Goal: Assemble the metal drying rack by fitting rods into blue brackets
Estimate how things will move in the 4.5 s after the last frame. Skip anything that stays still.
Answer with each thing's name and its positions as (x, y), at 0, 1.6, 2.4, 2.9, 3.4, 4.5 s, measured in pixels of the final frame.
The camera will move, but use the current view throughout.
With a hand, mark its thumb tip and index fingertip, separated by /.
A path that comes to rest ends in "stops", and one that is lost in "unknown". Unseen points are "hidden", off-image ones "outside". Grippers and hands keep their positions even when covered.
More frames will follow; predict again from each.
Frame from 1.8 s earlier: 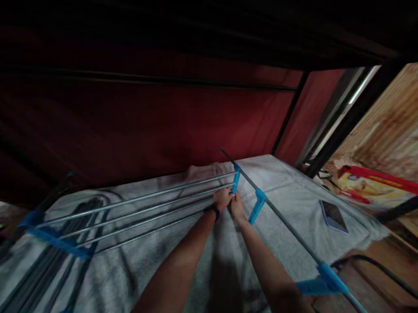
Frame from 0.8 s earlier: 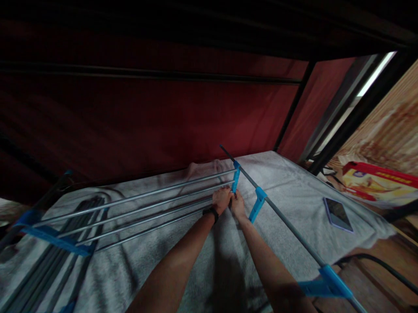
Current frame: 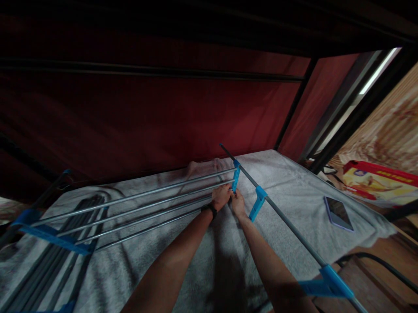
metal drying rack with blue brackets: (167, 203) (169, 206) (176, 202) (172, 205) (180, 200) (186, 199)
left hand: (231, 192)/(232, 191) (222, 198)/(221, 193) (215, 201)/(214, 199) (150, 239)/(153, 234) (96, 264)/(88, 262) (108, 258)/(107, 246)

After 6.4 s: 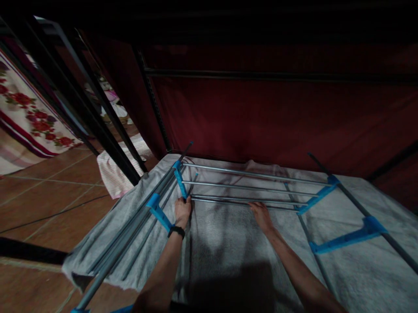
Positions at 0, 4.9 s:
right hand: (253, 209)/(245, 205) (188, 195)/(189, 197)

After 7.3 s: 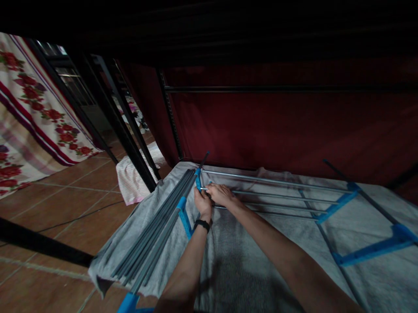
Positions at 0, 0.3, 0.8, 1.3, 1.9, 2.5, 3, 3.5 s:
right hand: (207, 192)/(205, 192) (208, 192)/(206, 193) (222, 199)/(215, 192) (235, 178)/(230, 170) (221, 180)/(222, 180) stops

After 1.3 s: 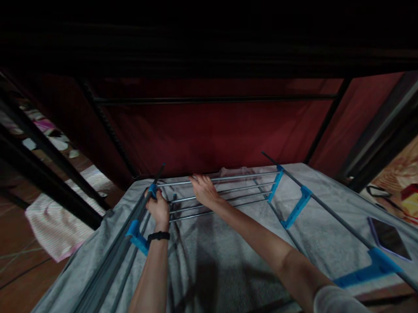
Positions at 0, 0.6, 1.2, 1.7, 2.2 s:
right hand: (194, 186)/(188, 179) (181, 191)/(183, 191) stops

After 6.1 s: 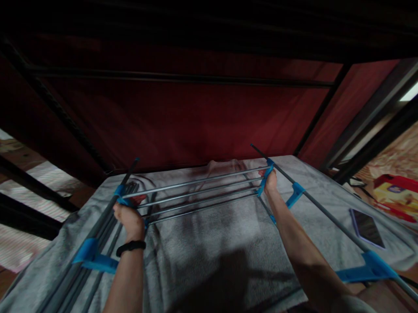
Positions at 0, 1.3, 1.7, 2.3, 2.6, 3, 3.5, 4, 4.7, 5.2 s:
metal drying rack with blue brackets: (205, 192) (207, 193) (209, 191) (211, 191) (212, 190) (209, 190) (213, 190) (216, 190) stops
left hand: (121, 201)/(134, 195) (115, 207)/(118, 195) unknown
right hand: (269, 168)/(264, 170) (281, 168)/(275, 165) (257, 200)/(258, 200) (213, 222)/(206, 212) (185, 246)/(179, 237) (209, 215)/(203, 205) (211, 210)/(207, 210) (209, 210)/(208, 210) (205, 213)/(206, 213) (204, 213)/(206, 213)

